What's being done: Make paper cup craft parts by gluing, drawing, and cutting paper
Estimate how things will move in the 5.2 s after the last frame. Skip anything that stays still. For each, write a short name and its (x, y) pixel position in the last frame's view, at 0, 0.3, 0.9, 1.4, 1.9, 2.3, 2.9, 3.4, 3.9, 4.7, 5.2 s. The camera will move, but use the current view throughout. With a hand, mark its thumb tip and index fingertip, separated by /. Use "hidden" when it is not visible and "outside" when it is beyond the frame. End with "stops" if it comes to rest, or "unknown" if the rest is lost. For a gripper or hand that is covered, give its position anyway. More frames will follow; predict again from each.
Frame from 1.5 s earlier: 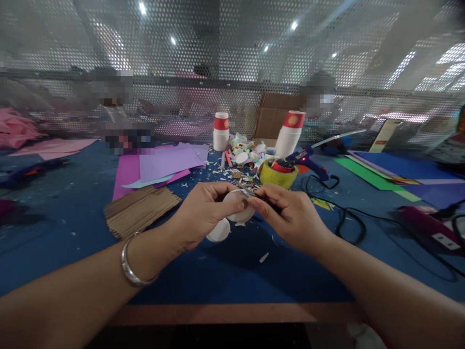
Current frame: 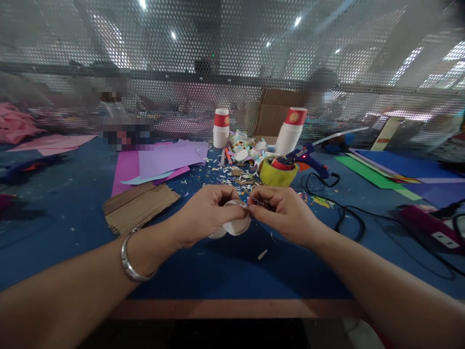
white paper cup base: (236, 217) (235, 218) (227, 205) (227, 194) (235, 202) (232, 195) (235, 186) (237, 189) (238, 197) (241, 200) (241, 203)
white paper cup base: (217, 232) (217, 232) (217, 232) (217, 232) (217, 232) (217, 232) (217, 232) (217, 232) (217, 232) (216, 226) (237, 207)
small metal thread snips: (263, 204) (261, 204) (272, 177) (262, 187) (264, 193) (267, 191) (263, 190) (263, 192) (265, 187) (264, 195) (263, 196)
left hand: (248, 214)/(242, 214) (243, 215)/(240, 220) (242, 200)/(232, 206) (244, 191)/(237, 191) (251, 213)/(246, 206) (247, 198)/(244, 195) (247, 191)/(241, 189) (249, 197)/(241, 194) (246, 205)/(242, 186) (213, 215)/(205, 219) (228, 197)/(224, 200)
right hand: (248, 208)/(255, 216) (250, 212)/(255, 218) (260, 191)/(264, 199) (249, 188)/(251, 197) (246, 196)/(253, 200) (248, 192)/(254, 196) (249, 193)/(256, 197) (247, 197)/(255, 202) (249, 193)/(259, 198) (247, 199)/(253, 201) (242, 201)/(253, 204)

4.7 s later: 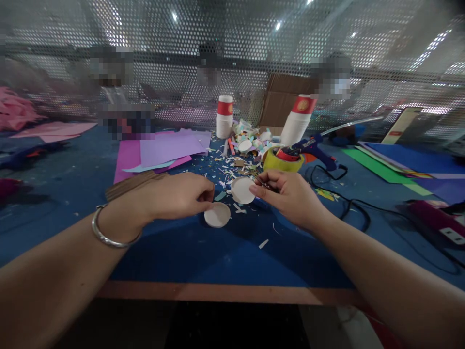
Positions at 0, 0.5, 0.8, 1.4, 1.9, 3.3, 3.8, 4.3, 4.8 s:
white paper cup base: (217, 214) (239, 195) (236, 189) (234, 186) (240, 187) (241, 192) (240, 191) (245, 189) (237, 185)
small metal thread snips: (267, 185) (266, 185) (261, 176) (261, 183) (263, 176) (259, 177) (260, 177) (265, 173) (260, 174)
left hand: (214, 204)/(206, 208) (230, 186)/(225, 189) (225, 183)/(220, 186) (226, 179)/(219, 182) (252, 207)/(245, 181) (256, 192)/(242, 189) (257, 189)/(240, 190) (259, 188)/(249, 189) (256, 195)/(247, 180)
right hand: (249, 189)/(255, 191) (244, 190)/(255, 194) (247, 184)/(252, 192) (241, 193)/(247, 195) (249, 185)/(254, 192) (248, 187)/(258, 196) (245, 191)/(259, 196) (249, 195)/(254, 194) (249, 186)/(256, 196)

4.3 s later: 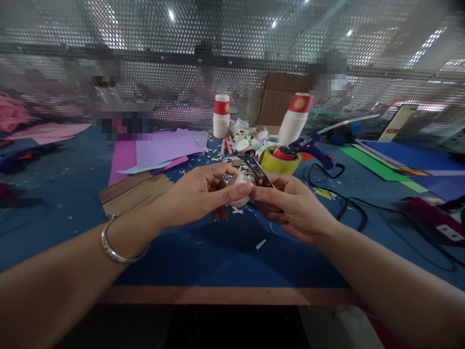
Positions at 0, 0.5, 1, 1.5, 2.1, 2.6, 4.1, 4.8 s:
white paper cup base: (239, 190) (234, 186) (232, 187) (231, 190) (234, 196) (233, 182) (229, 170) (228, 172)
white paper cup base: (239, 191) (233, 186) (232, 187) (231, 189) (234, 197) (233, 182) (228, 170) (227, 172)
small metal thread snips: (260, 174) (256, 175) (259, 181) (263, 186) (268, 184) (266, 177) (262, 185) (259, 188)
left hand: (254, 189)/(245, 189) (252, 195)/(243, 181) (251, 205)/(244, 175) (240, 203)/(236, 198) (240, 194)/(236, 192) (235, 196)/(227, 182) (238, 186)/(240, 158) (231, 183)/(243, 164)
right hand: (244, 197)/(250, 195) (244, 187)/(252, 196) (240, 195)/(251, 199) (237, 204)/(250, 199) (245, 199)/(251, 196) (251, 182)/(253, 183) (242, 188)/(258, 203) (242, 192)/(260, 207)

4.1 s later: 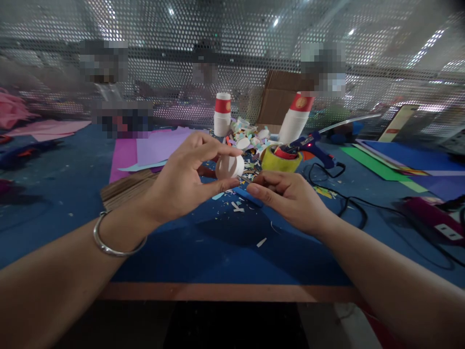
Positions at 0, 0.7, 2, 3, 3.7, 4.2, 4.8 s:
white paper cup base: (230, 168) (230, 170) (229, 174) (233, 197) (233, 203) (238, 206) (233, 182)
white paper cup base: (230, 168) (229, 170) (229, 174) (233, 198) (233, 203) (238, 206) (233, 182)
left hand: (239, 184)/(241, 156) (232, 181)/(244, 162) (232, 186)/(244, 172) (240, 186)/(246, 201) (252, 203)/(241, 209) (254, 208)/(243, 212) (243, 187)/(237, 193)
right hand: (244, 186)/(259, 201) (243, 190)/(261, 205) (245, 187)/(267, 202) (243, 191)/(258, 191) (240, 198)/(249, 199) (246, 200)/(256, 201) (246, 194)/(250, 188)

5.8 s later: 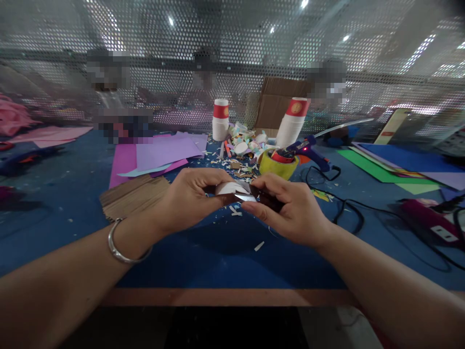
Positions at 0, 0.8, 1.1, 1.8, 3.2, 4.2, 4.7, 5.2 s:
white paper cup base: (232, 191) (232, 190) (232, 191) (233, 195) (227, 190) (218, 174) (218, 175) (219, 181)
white paper cup base: (232, 191) (232, 190) (232, 191) (233, 195) (227, 190) (218, 174) (218, 175) (219, 181)
small metal thread snips: (259, 196) (260, 196) (259, 196) (260, 197) (263, 178) (257, 182) (256, 186) (258, 187)
left hand: (239, 196)/(237, 197) (241, 197)/(236, 200) (238, 195)/(237, 197) (238, 199)/(239, 201) (244, 192)/(233, 198) (226, 184)/(219, 184) (232, 185)/(224, 182) (228, 185)/(221, 186)
right hand: (242, 207)/(251, 201) (242, 206)/(252, 202) (242, 207)/(252, 203) (241, 210)/(251, 205) (249, 180)/(263, 193) (241, 187)/(248, 196) (240, 188)/(247, 200) (241, 191)/(253, 205)

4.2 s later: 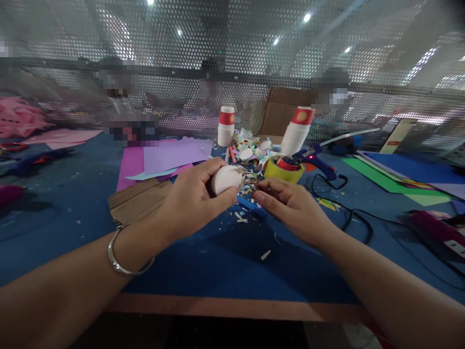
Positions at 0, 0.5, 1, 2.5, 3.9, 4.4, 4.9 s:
white paper cup base: (227, 180) (227, 181) (228, 186) (231, 195) (240, 199) (245, 208) (239, 187)
white paper cup base: (227, 180) (227, 181) (228, 186) (231, 195) (240, 199) (245, 208) (238, 187)
small metal thread snips: (266, 189) (264, 193) (266, 194) (265, 199) (266, 202) (269, 199) (265, 199)
left hand: (234, 190)/(228, 190) (241, 191)/(232, 188) (237, 191)/(230, 192) (245, 199)/(229, 195) (257, 207)/(236, 198) (255, 223)/(246, 209) (253, 205)/(247, 176)
right hand: (249, 194)/(256, 203) (249, 195)/(254, 206) (250, 197)/(261, 212) (249, 201)/(258, 206) (250, 206)/(262, 211) (253, 202)/(264, 207) (252, 201)/(262, 208)

